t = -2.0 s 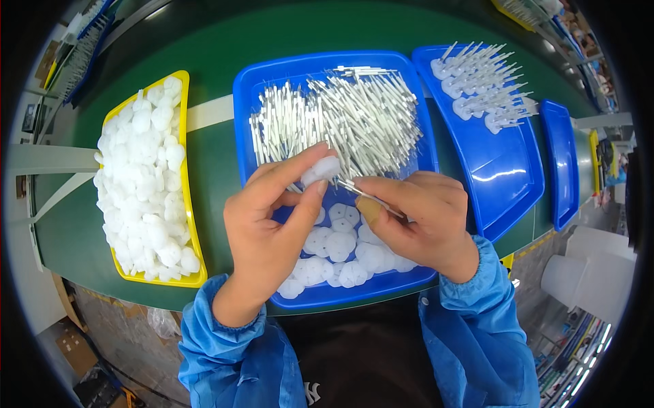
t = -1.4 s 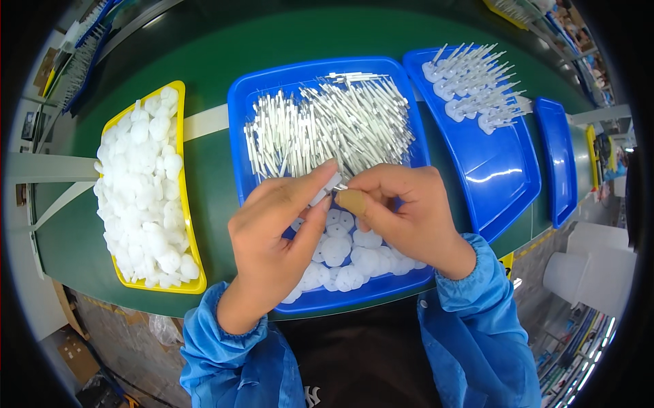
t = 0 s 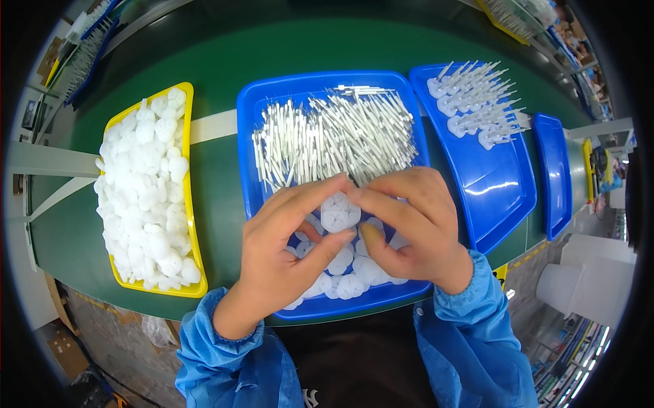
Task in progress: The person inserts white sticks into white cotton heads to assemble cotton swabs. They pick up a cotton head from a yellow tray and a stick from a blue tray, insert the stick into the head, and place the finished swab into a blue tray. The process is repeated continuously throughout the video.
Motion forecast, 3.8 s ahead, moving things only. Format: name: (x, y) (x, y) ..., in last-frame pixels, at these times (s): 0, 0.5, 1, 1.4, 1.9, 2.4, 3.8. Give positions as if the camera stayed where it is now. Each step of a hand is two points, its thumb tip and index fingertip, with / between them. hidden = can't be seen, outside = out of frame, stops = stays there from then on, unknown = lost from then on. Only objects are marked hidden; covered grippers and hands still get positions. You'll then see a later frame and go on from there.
white round plastic head: (339, 212) (302, 201) (298, 181) (310, 186) (315, 193) (322, 195) (332, 208)
white stick with metal tip: hidden (312, 237) (319, 216) (330, 221) (338, 223) (335, 213) hidden
white stick with metal tip: hidden hidden (361, 156) (355, 200) (337, 196) (334, 191) hidden
left hand: (344, 236)/(346, 182) (309, 207)/(311, 180) (300, 191)/(297, 154) (310, 201)/(310, 164) (310, 206)/(318, 168) (310, 212)/(321, 175) (332, 232)/(341, 194)
right hand: (369, 220)/(348, 201) (337, 144)/(345, 137) (362, 172)/(362, 159) (347, 208)/(343, 189) (339, 211)/(340, 200) (341, 204)/(346, 199) (381, 236)/(360, 229)

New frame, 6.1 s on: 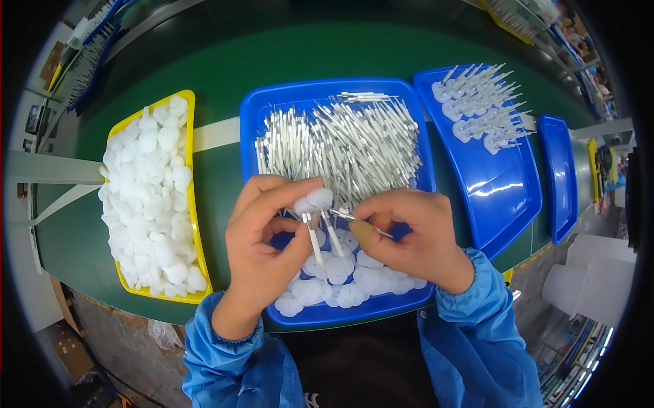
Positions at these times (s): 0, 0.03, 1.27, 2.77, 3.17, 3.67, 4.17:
white round plastic head: (314, 201) (314, 201) (330, 209) (341, 232) (422, 252) (487, 196) (478, 150)
white stick with metal tip: (333, 236) (333, 236) (347, 241) hidden hidden hidden hidden
white stick with metal tip: (361, 223) (361, 224) (344, 208) hidden hidden hidden hidden
left hand: (309, 224)/(317, 181) (309, 224)/(316, 181) (307, 232)/(328, 193) (326, 253)/(351, 193) (343, 265)/(374, 239) (291, 257)/(308, 235) (321, 253)/(338, 234)
right hand: (354, 228)/(357, 214) (355, 228)/(357, 214) (349, 224)/(356, 213) (397, 249)/(369, 241) (417, 253)/(421, 235) (480, 221)/(484, 211) (464, 180)/(467, 165)

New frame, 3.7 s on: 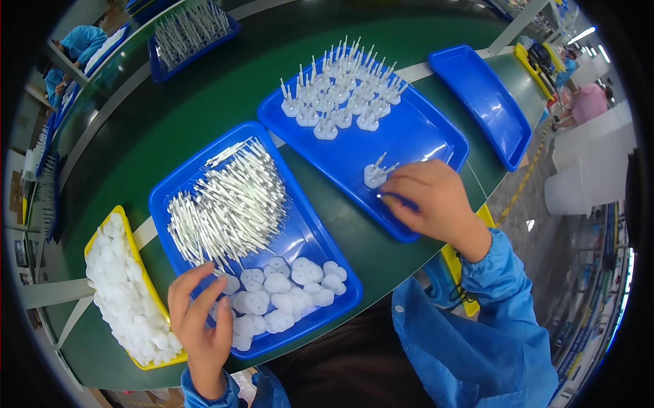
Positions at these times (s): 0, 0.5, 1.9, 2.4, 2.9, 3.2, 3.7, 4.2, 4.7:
white round plastic head: (375, 177) (346, 139) stops
white round plastic head: hidden hidden (202, 241) (198, 245) (212, 243) (217, 247) (220, 248) (213, 252) (220, 256)
white stick with metal tip: hidden hidden (223, 237) (237, 243) (243, 241) (224, 242) (222, 242) hidden hidden
left hand: (223, 303)/(222, 283) (249, 292)/(250, 273) (213, 248)/(200, 228) (208, 254)/(192, 229) (218, 255)/(204, 228) (219, 259)/(207, 230) (228, 264)/(209, 233) (228, 266)/(202, 235) (229, 270)/(207, 234)
right hand: (393, 201)/(390, 190) (354, 172)/(349, 158) (240, 240)/(228, 230) (240, 248)/(224, 238) (233, 249)/(235, 239) (235, 246)/(234, 241) (236, 250)/(228, 241) (249, 256)/(213, 250) (268, 256)/(235, 254)

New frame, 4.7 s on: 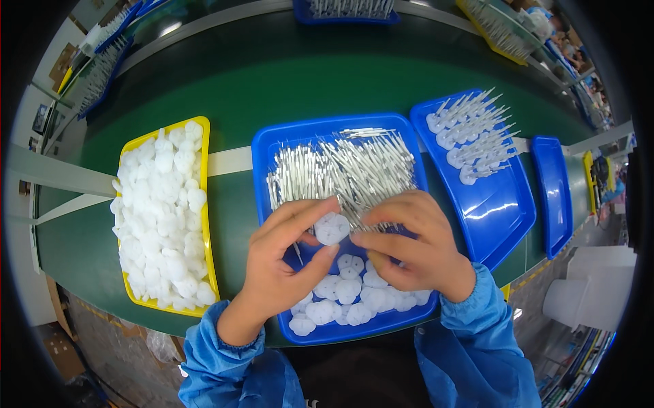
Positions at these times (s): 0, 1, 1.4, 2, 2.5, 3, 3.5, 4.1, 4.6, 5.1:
white round plastic head: (332, 228) (294, 206) (306, 214) (305, 204) (312, 201) (325, 198) (322, 207) (325, 207) (325, 217) (331, 221)
white stick with metal tip: hidden (301, 246) (327, 252) (327, 242) (331, 234) (343, 220) (346, 224) (347, 224) hidden hidden
white stick with metal tip: hidden (344, 220) (358, 225) (349, 223) (332, 205) (337, 193) (361, 205) (364, 208) hidden hidden
left hand: (330, 247)/(334, 201) (296, 214)/(293, 188) (308, 225)/(307, 194) (308, 216)/(309, 188) (312, 213)/(316, 186) (317, 210)/(327, 182) (320, 219)/(322, 189) (319, 220)/(323, 188) (334, 231)/(325, 190) (343, 244)/(326, 180)
right hand: (376, 248)/(359, 236) (347, 222)/(344, 211) (350, 228)/(339, 217) (347, 228)/(337, 212) (341, 219)/(340, 210) (343, 203)/(347, 201) (341, 202)/(341, 202) (339, 208)/(340, 198) (353, 230)/(334, 211) (364, 234)/(341, 218)

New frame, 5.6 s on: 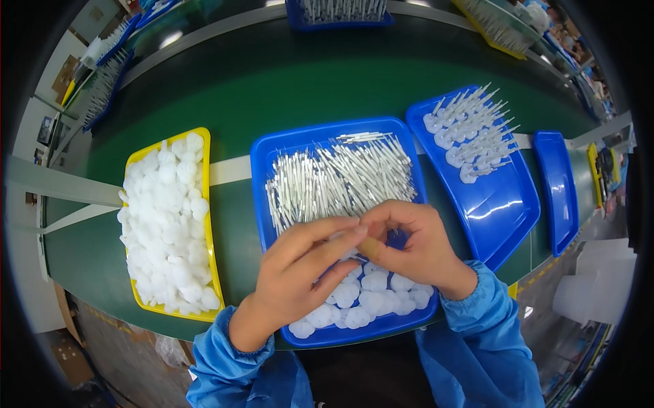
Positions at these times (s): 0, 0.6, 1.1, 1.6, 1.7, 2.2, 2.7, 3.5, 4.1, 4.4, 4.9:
white round plastic head: (347, 248) (276, 239) (290, 203) (304, 211) (309, 214) (302, 211) (311, 210) (322, 218) (325, 223) (323, 226) (329, 230)
white stick with metal tip: hidden hidden hidden (303, 244) (313, 253) (320, 254) (329, 245) hidden hidden hidden hidden
white stick with metal tip: hidden hidden hidden hidden (341, 230) (351, 227) (333, 217) (335, 214) hidden hidden hidden
left hand: (353, 263)/(361, 228) (291, 217)/(289, 196) (297, 219)/(295, 174) (306, 227)/(308, 185) (313, 233)/(315, 191) (305, 233)/(306, 196) (300, 227)/(310, 196) (311, 236)/(317, 206) (329, 245)/(323, 210) (336, 245)/(324, 206) (335, 252)/(332, 205)
right hand: (357, 246)/(355, 227) (355, 160)/(365, 156) (368, 171)/(376, 167) (367, 198)/(372, 190) (352, 230)/(354, 218) (348, 232)/(343, 218) (344, 236)/(338, 220) (347, 226)/(350, 218) (348, 228)/(346, 214) (361, 242)/(336, 226) (371, 247)/(342, 229)

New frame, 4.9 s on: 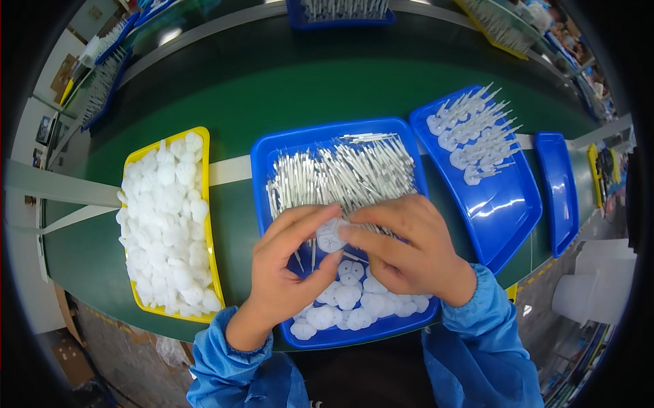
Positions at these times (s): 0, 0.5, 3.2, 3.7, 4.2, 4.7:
white round plastic head: (332, 236) (386, 268) (515, 169) stops
white stick with metal tip: hidden hidden (365, 219) (415, 244) (349, 217) (363, 224)
left hand: (337, 255)/(334, 207) (356, 280)/(375, 244) (331, 265)/(346, 256) (344, 266)/(353, 248) (330, 220)/(332, 186) (328, 220)/(333, 189)
right hand: (373, 249)/(344, 233) (394, 269)/(390, 253) (374, 227)/(377, 223) (407, 251)/(408, 238) (359, 227)/(350, 210) (358, 228)/(354, 213)

